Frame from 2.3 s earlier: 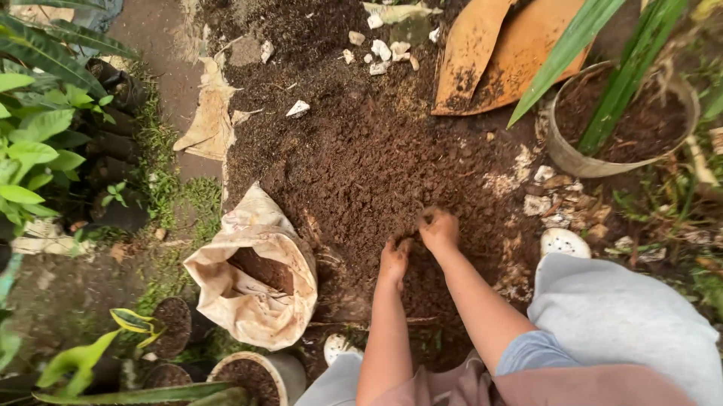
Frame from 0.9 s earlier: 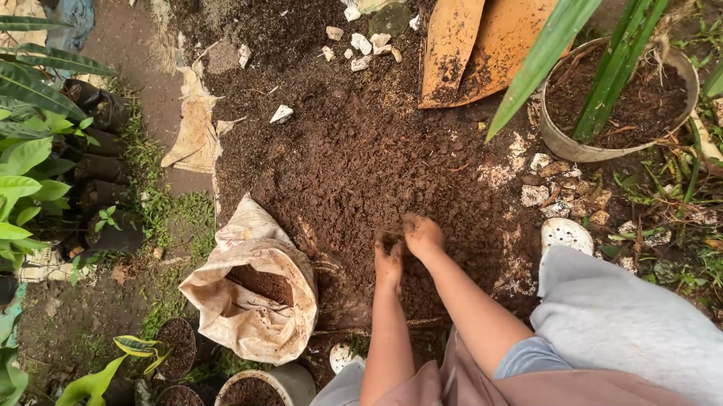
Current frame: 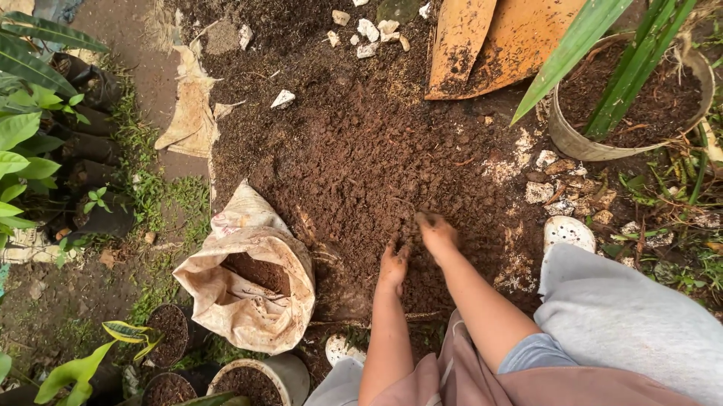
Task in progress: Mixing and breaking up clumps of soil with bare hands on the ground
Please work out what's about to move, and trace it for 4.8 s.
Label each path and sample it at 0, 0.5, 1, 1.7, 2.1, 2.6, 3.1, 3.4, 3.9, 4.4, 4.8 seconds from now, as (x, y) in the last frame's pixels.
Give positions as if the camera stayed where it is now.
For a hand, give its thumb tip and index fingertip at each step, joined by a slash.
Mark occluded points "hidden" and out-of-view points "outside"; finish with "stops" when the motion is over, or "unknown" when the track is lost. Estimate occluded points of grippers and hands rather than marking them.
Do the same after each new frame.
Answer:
left hand: (403, 253)/(391, 234) (390, 251)/(381, 241) (404, 248)/(387, 243) (387, 248)/(386, 243) (386, 261)/(383, 250) (388, 241)/(373, 225) (380, 242)/(373, 242) (374, 235)/(373, 234) (377, 246)/(375, 238) (379, 236)/(374, 236) (379, 244)/(371, 235)
right hand: (417, 214)/(426, 221) (413, 213)/(416, 213) (432, 229)/(456, 237) (402, 248)/(422, 223) (412, 254)/(428, 235) (414, 233)/(422, 228) (409, 227)/(427, 217) (386, 232)/(387, 220) (379, 234)/(380, 231) (389, 227)/(390, 221) (387, 239)/(390, 224)

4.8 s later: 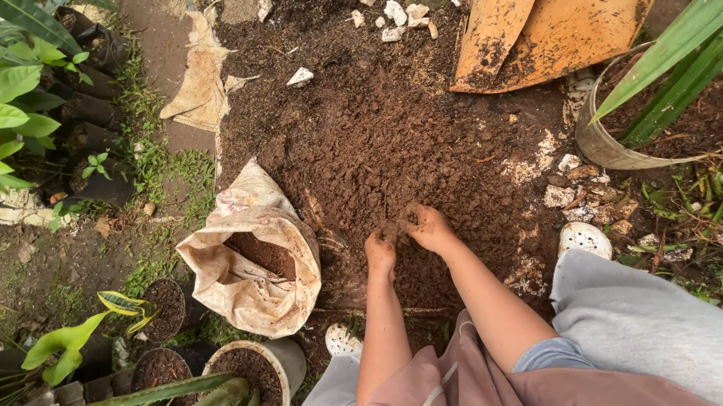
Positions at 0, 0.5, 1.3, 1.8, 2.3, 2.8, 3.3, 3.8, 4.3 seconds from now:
left hand: (392, 233)/(384, 223) (394, 233)/(386, 230) (411, 235)/(397, 219) (412, 223)/(400, 207) (418, 234)/(387, 224) (420, 238)/(401, 239) (406, 217)/(392, 218) (403, 214)/(394, 209) (393, 214)/(395, 210)
right hand: (403, 228)/(406, 213) (397, 234)/(408, 221) (440, 213)/(461, 209) (415, 207)/(428, 206) (442, 214)/(471, 210) (420, 234)/(437, 232) (414, 216)/(423, 200) (411, 216)/(417, 201) (420, 204)/(422, 192)

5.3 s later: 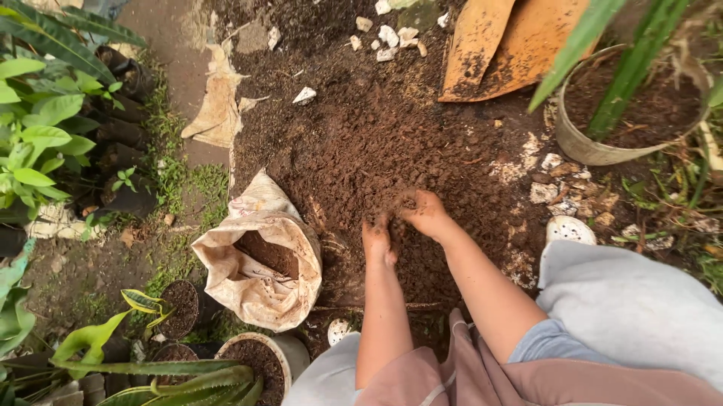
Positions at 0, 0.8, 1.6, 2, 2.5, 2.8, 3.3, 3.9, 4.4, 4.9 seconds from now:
pile of moist brown soil: (395, 186) (371, 188) (357, 193) (364, 191) (352, 200) (355, 199) (354, 200) (353, 200) (343, 209) (347, 209)
left hand: (382, 216)/(370, 214) (408, 218)/(396, 208) (394, 206)/(398, 205) (393, 211)/(398, 207) (370, 221)/(387, 208) (370, 219)/(390, 208) (379, 215)/(398, 211) (392, 210)/(398, 200) (373, 218)/(383, 205) (393, 210)/(399, 202)
right hand: (403, 202)/(404, 193) (398, 223)/(404, 201) (410, 217)/(411, 198) (438, 198)/(439, 180) (429, 199)/(432, 176) (435, 190)/(446, 185) (417, 204)/(425, 199) (398, 226)/(399, 209) (392, 219)/(400, 207) (388, 228)/(391, 209)

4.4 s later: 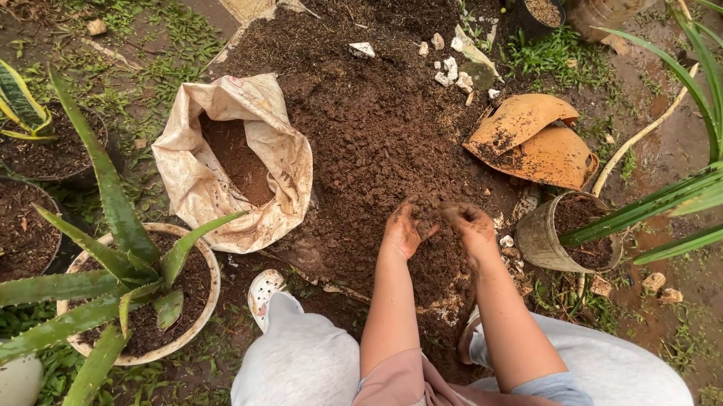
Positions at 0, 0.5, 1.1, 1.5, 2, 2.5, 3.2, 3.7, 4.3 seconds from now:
pile of moist brown soil: (391, 175) (390, 177) (390, 178) (391, 177) (390, 178) (392, 179) (389, 172) (406, 178) (417, 184)
left hand: (412, 200)/(420, 195) (423, 204)/(426, 201) (422, 215)/(424, 208) (419, 208)/(424, 203) (427, 219)/(423, 209) (427, 219)/(418, 208) (381, 209)/(387, 203) (393, 209)/(396, 197) (408, 193)/(395, 183)
right hand: (444, 211)/(449, 206) (440, 216)/(446, 202) (437, 218)/(440, 216) (423, 233)/(431, 216) (429, 230)/(430, 223) (433, 229)/(435, 223) (428, 207)/(429, 199) (430, 206)/(424, 209) (384, 220)/(392, 203)

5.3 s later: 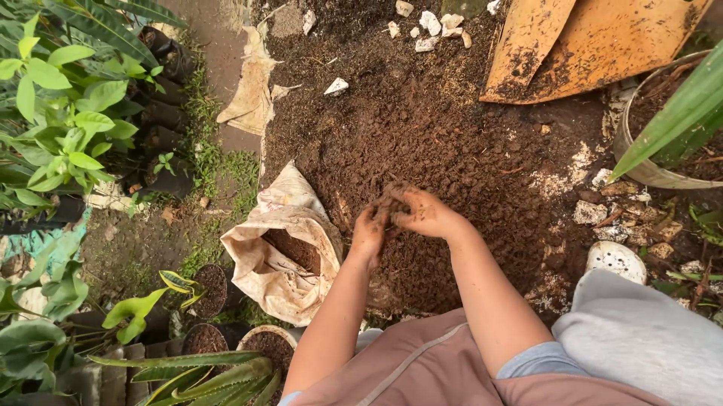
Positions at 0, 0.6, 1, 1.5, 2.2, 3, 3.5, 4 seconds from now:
left hand: (388, 202)/(384, 200) (378, 220)/(374, 216) (375, 224)/(368, 215) (369, 223)/(365, 217) (389, 245)/(385, 234) (392, 255)/(388, 234) (386, 266)/(384, 249) (379, 223)/(393, 211)
right hand: (389, 220)/(389, 190) (387, 225)/(389, 200) (387, 219)/(391, 196) (407, 211)/(402, 196) (428, 213)/(428, 208) (473, 225)/(506, 242) (451, 229)/(478, 233) (409, 225)/(424, 188)

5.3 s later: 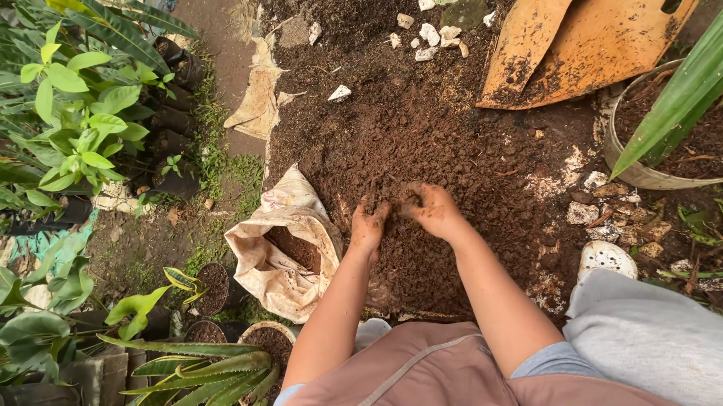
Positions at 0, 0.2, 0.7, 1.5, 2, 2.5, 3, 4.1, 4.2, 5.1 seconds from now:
left hand: (380, 205)/(371, 199) (383, 212)/(368, 202) (385, 217)/(368, 204) (393, 209)/(386, 205) (386, 219)/(383, 214) (390, 218)/(383, 209) (386, 219)/(378, 212) (383, 211)/(381, 208) (381, 204)/(388, 203) (387, 215)/(384, 211)
right hand: (405, 211)/(406, 192) (412, 210)/(418, 191) (402, 215)/(401, 199) (405, 215)/(406, 196) (405, 213)/(407, 198) (399, 225)/(404, 208) (412, 213)/(420, 196) (415, 214)/(412, 209) (410, 216)/(409, 205) (403, 219)/(409, 217)

